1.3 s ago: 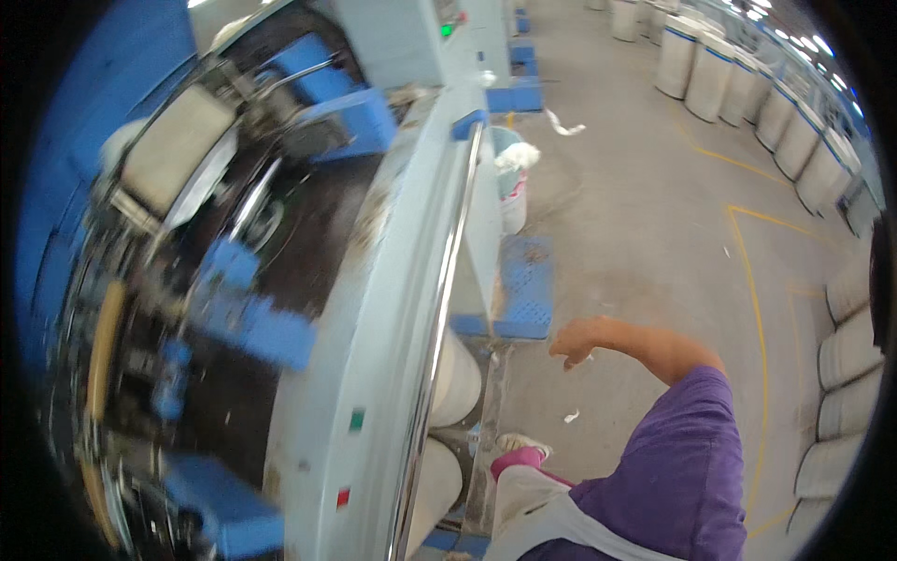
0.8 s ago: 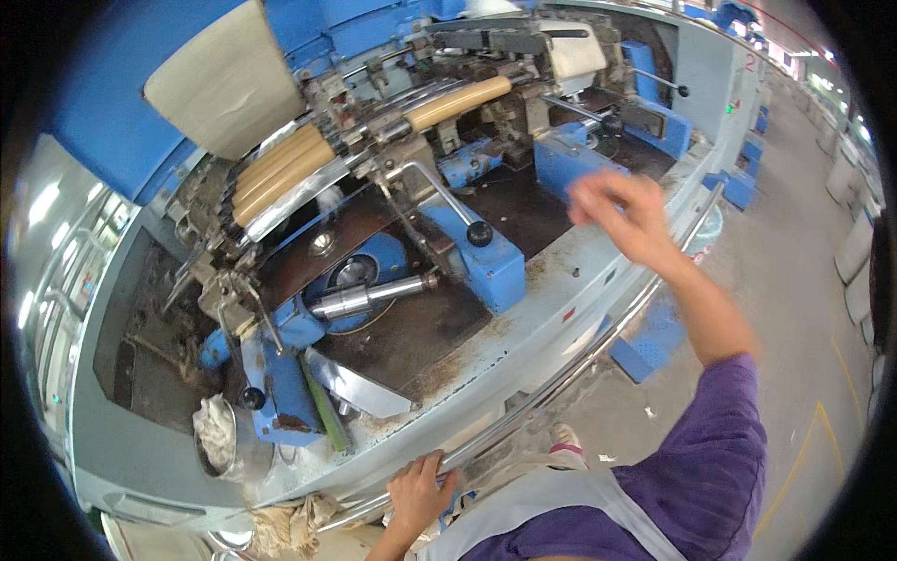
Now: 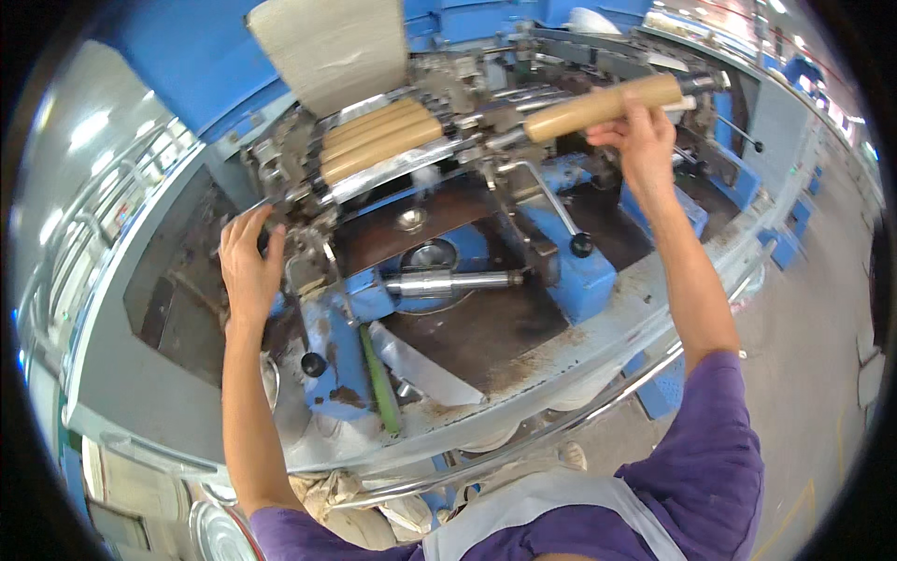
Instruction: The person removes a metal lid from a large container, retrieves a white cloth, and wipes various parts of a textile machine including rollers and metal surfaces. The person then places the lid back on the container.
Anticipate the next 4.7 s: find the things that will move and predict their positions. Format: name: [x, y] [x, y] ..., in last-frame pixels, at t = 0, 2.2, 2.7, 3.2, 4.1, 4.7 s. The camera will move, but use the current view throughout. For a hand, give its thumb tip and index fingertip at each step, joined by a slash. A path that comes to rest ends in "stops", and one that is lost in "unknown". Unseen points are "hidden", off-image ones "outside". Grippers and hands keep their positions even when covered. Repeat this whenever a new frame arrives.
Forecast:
tan roller with metal ends: [603, 108] hidden hidden hidden [394, 165] [394, 165]
right hand: [625, 94]/[611, 94] [474, 304]/[472, 294] [516, 286]/[518, 277] [539, 283]/[548, 274] [572, 392]/[573, 382] [363, 313]/[346, 297]

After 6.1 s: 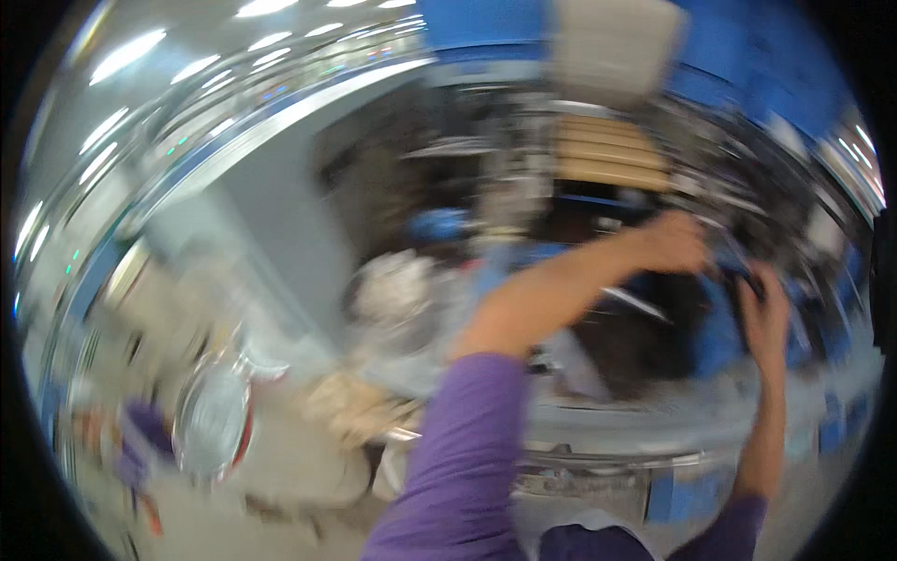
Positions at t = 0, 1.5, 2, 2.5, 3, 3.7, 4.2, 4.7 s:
bent metal lever with black knob: hidden hidden hidden hidden [472, 126] [459, 221] hidden hidden
bent metal lever with black knob: [734, 257] [672, 111] [677, 114] [681, 117] [719, 131] [715, 252] hidden hidden
right hand: [743, 288]/[749, 268] [637, 118]/[641, 112] [630, 138]/[633, 130] [642, 183]/[637, 159] [721, 149]/[723, 154] [709, 256]/[711, 273] [737, 421]/[739, 431] outside/[656, 558]

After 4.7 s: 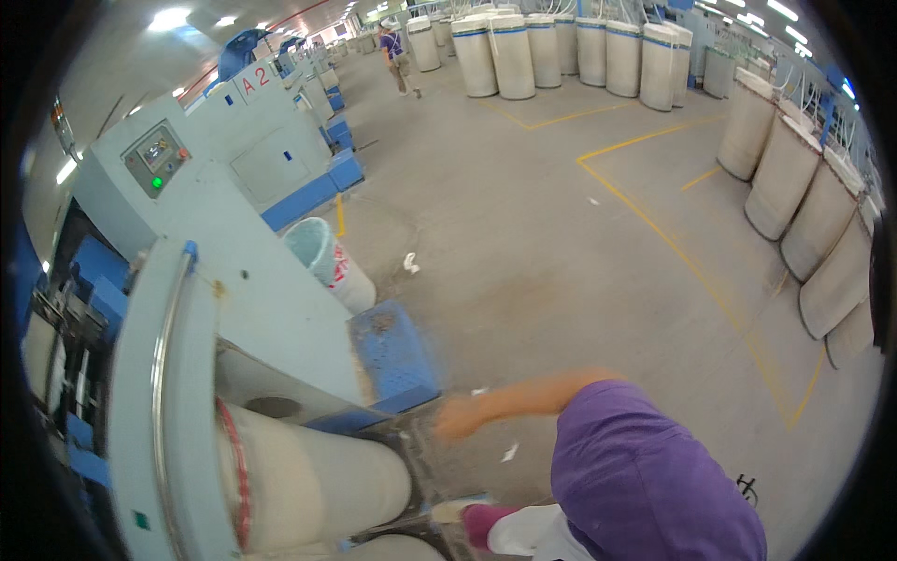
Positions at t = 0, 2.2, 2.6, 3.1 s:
right hand: [460, 444]/[439, 440] [747, 92]/[746, 89] unknown

